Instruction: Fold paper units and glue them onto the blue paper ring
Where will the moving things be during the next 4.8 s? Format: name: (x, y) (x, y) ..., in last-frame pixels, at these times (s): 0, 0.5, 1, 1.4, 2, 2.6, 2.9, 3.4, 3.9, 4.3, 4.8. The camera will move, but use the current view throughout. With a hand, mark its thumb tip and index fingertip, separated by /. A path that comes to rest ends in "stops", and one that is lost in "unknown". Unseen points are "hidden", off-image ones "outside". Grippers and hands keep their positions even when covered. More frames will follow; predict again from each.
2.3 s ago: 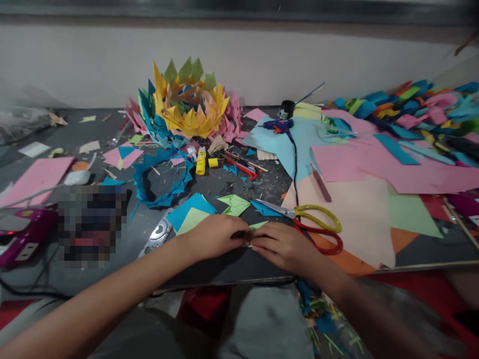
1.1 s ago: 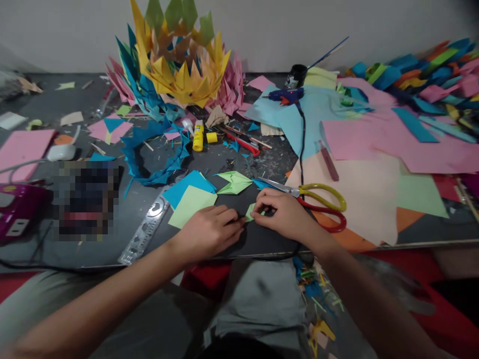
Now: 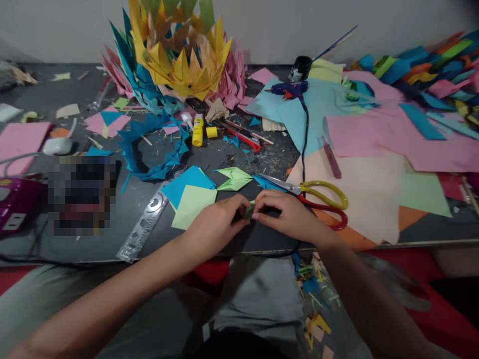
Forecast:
green folded paper unit: (249, 210) (251, 207) (249, 211) (251, 208) (252, 210) (251, 211) (256, 207) (249, 205) (251, 199) (253, 194) (255, 187)
light green paper square: (194, 206) (194, 206) (194, 206) (194, 206) (194, 206) (194, 206) (194, 206) (194, 206) (194, 206) (194, 206) (205, 215)
left hand: (244, 219)/(248, 214) (244, 217)/(249, 218) (232, 229)/(237, 223) (245, 217)/(248, 216) (237, 233)/(244, 219) (239, 227)/(240, 216) (258, 234)/(252, 218) (245, 216)/(248, 213) (230, 213)/(235, 215) (237, 219)/(240, 216) (204, 262)/(206, 244)
right hand: (255, 215)/(256, 218) (254, 210)/(260, 215) (254, 211)/(262, 215) (254, 209)/(262, 215) (251, 210)/(256, 212) (258, 213)/(258, 214) (255, 211)/(258, 208) (252, 207)/(254, 207) (241, 208)/(233, 207) (250, 202)/(246, 204) (263, 190)/(253, 182)

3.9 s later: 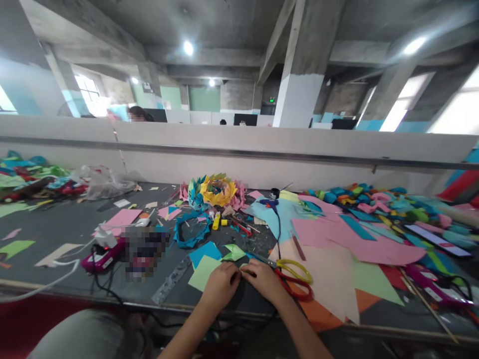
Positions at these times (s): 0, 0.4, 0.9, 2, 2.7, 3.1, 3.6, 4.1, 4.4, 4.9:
green folded paper unit: (250, 265) (251, 261) (253, 256) (258, 258) stops
light green paper square: (204, 273) (204, 273) (216, 285) (237, 285) (236, 287) (235, 288) (234, 288) (236, 287) (234, 287) (240, 279)
left hand: (236, 273)/(239, 276) (240, 274)/(242, 275) (213, 313)/(217, 296) (220, 275)/(216, 253) (217, 279)/(227, 280) (217, 280)/(229, 282) (218, 285)/(226, 286) (211, 288)/(231, 277) (208, 290)/(221, 278) (232, 282)/(229, 282)
right hand: (244, 272)/(238, 271) (249, 267)/(247, 271) (257, 258)/(252, 254) (236, 275)/(238, 263) (249, 280)/(236, 283) (245, 283)/(236, 285) (243, 287)/(235, 288) (250, 286)/(238, 288) (256, 288)/(243, 287) (252, 274)/(252, 278)

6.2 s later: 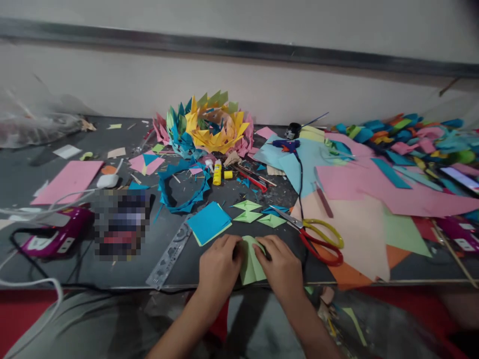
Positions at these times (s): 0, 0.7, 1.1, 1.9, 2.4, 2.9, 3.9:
light green paper square: (251, 260) (255, 266) (256, 265) (257, 267) (257, 266) (257, 268) (257, 271)
left hand: (237, 246)/(239, 243) (248, 259)/(252, 252) (246, 263)/(253, 256) (247, 264)/(255, 259) (248, 265)/(253, 260) (248, 264)/(252, 256) (247, 264)/(251, 256)
right hand: (257, 244)/(255, 239) (263, 257)/(251, 251) (262, 255)/(251, 248) (262, 254)/(250, 249) (261, 255)/(251, 251) stops

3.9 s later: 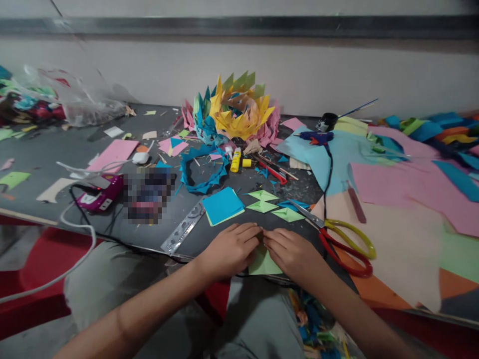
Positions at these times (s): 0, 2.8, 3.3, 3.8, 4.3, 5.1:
light green paper square: (263, 259) (270, 248) (262, 252) (266, 257) (271, 243) (261, 248)
left hand: (254, 251)/(259, 244) (263, 257)/(265, 238) (254, 274)/(256, 249) (273, 262)/(267, 233) (259, 239)/(257, 243) (252, 233)/(253, 234)

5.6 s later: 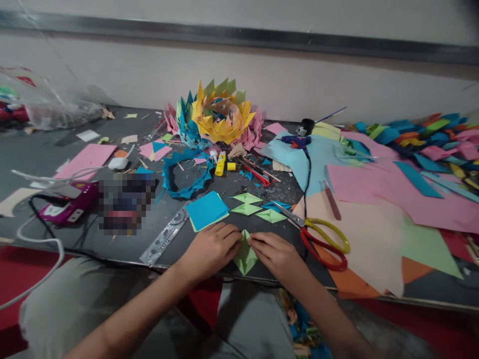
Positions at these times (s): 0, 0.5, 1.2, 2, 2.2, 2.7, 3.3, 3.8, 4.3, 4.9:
left hand: (240, 243)/(240, 240) (239, 246)/(243, 244) (238, 247)/(242, 244) (241, 262)/(247, 245) (229, 273)/(239, 251) (244, 252)/(242, 245) (238, 236)/(243, 236) (234, 234)/(239, 236) (235, 235)/(238, 237) (227, 238)/(231, 238)
right hand: (256, 247)/(244, 244) (255, 248)/(243, 244) (254, 247)/(244, 246) (252, 242)/(245, 231) (253, 242)/(244, 231) (260, 254)/(260, 245) (258, 238)/(253, 229) (252, 238)/(244, 230) (248, 239)/(240, 237) (248, 242)/(241, 242)

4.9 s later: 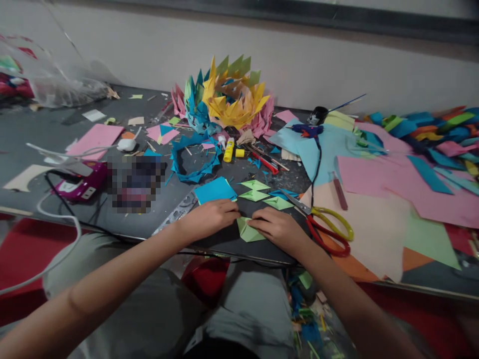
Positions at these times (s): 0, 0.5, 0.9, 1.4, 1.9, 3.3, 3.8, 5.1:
light green paper square: (249, 229) (250, 230) (251, 229) (252, 228) (254, 232) (253, 223) (251, 224) (256, 217)
left hand: (234, 221)/(237, 221) (236, 225)/(239, 219) (239, 225)/(238, 221) (239, 227)/(244, 223) (242, 232)/(251, 223) (247, 235)/(249, 235) (245, 234)/(246, 235) (246, 247)/(247, 232)
right hand: (254, 225)/(247, 225) (261, 232)/(249, 225) (262, 227)/(254, 224) (268, 219)/(264, 222) (272, 235)/(263, 232) (255, 232)/(254, 236) (257, 223)/(257, 229) (256, 218)/(259, 222)

